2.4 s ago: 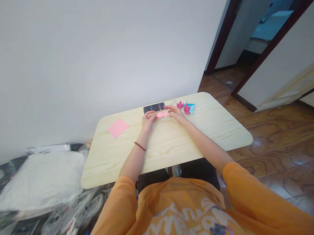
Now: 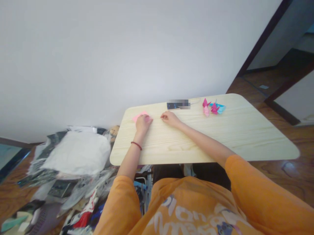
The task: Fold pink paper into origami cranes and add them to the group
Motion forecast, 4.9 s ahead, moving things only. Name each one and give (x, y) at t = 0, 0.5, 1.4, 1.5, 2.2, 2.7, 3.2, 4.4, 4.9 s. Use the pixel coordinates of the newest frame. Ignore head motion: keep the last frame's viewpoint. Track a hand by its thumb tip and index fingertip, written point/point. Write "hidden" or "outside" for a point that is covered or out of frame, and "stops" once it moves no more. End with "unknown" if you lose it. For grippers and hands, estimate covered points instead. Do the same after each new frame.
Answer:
pink paper sheet: (142, 117) (142, 117) (172, 101) (177, 102) (181, 110) (183, 111) (188, 110) (189, 113) (188, 116)
left hand: (151, 120)/(150, 118) (148, 117)/(148, 118) (160, 98)/(161, 101) (165, 100)/(165, 103) (176, 110)/(169, 106) (178, 111)/(174, 106) (181, 112)/(181, 110) (185, 113)/(183, 113) (184, 113)/(181, 113)
right hand: (164, 119)/(161, 119) (165, 120)/(162, 119) (178, 104)/(182, 92) (184, 106)/(188, 93) (191, 112)/(186, 109) (187, 116)/(185, 112) (191, 108)/(192, 109) (187, 114)/(189, 109) (186, 114)/(185, 112)

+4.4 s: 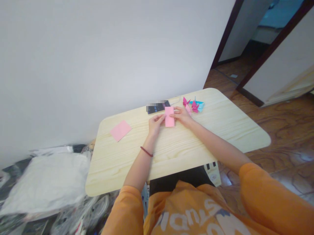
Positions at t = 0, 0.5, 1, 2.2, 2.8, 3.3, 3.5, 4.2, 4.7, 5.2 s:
pink paper sheet: (170, 117) (170, 120) stops
right hand: (169, 116)/(171, 110) (168, 116)/(168, 114) (168, 118)/(167, 116) stops

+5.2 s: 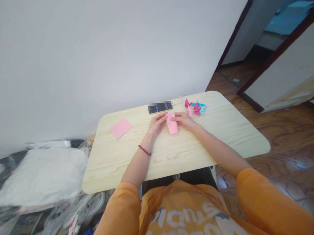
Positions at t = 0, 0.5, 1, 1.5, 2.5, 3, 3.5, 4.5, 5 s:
pink paper sheet: (172, 123) (171, 122) (168, 118) (168, 118) (168, 118) (167, 117) (163, 115) (169, 122) (168, 121)
left hand: (168, 117)/(166, 113) (170, 118)/(162, 116) (165, 115)/(163, 114) (165, 115)/(164, 113) (167, 118)/(164, 113) (165, 116)/(162, 112) (161, 115)/(157, 111) (171, 124)/(160, 117) (170, 121)/(161, 113)
right hand: (170, 119)/(169, 117) (169, 118)/(170, 116) (168, 121)/(169, 121) (167, 121)/(170, 121) (168, 117)/(171, 121) (168, 114)/(175, 121) (168, 115)/(174, 121) (171, 112)/(176, 115) (170, 116)/(172, 116)

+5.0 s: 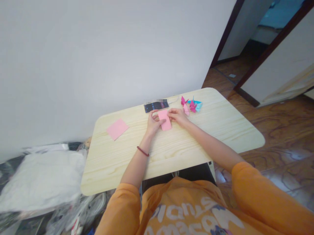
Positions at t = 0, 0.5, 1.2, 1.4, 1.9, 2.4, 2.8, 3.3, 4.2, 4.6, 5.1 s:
pink paper sheet: (165, 120) (164, 122) (162, 115) (164, 118) (164, 115) (162, 114) (159, 115) (165, 118) stops
left hand: (167, 119)/(158, 112) (159, 113)/(151, 112) (154, 112)/(150, 109) (159, 116)/(159, 114) (153, 118)/(153, 117) (158, 114)/(152, 113) (159, 115)/(156, 113) (164, 115)/(160, 114) stops
right hand: (166, 115)/(169, 115) (165, 118)/(167, 118) (167, 112)/(168, 113) (166, 114)/(166, 114) (169, 109)/(170, 110) (169, 111)/(168, 109) (166, 116)/(164, 115) (165, 116)/(169, 115) stops

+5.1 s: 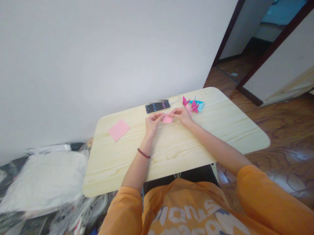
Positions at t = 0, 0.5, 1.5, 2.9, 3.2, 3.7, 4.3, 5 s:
pink paper sheet: (167, 119) (167, 118) (167, 117) (157, 114) (165, 117) (167, 116) (165, 114) (165, 112)
left hand: (165, 115)/(163, 114) (164, 114)/(162, 114) (163, 113)/(161, 114) (155, 111)/(154, 113) (162, 112)/(162, 114) (163, 113)/(163, 111) (162, 114)/(158, 114) (168, 117)/(162, 110)

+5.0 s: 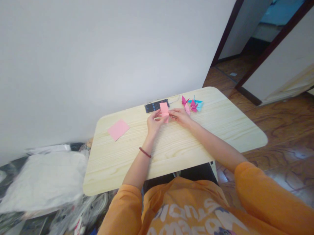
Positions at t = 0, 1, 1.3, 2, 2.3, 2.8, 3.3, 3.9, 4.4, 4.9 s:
left hand: (167, 116)/(162, 109) (168, 117)/(166, 112) (167, 117)/(166, 112) (159, 112)/(161, 113) (162, 115)/(162, 113) (161, 116)/(160, 112) (167, 118)/(163, 112) (165, 115)/(157, 111) (163, 114)/(149, 109) (151, 108)/(149, 110)
right hand: (168, 112)/(169, 114) (167, 113)/(170, 115) (166, 113)/(168, 115) (171, 110)/(172, 107) (171, 112)/(175, 107) (170, 115)/(166, 111) (167, 114)/(167, 113) (168, 112)/(174, 109) stops

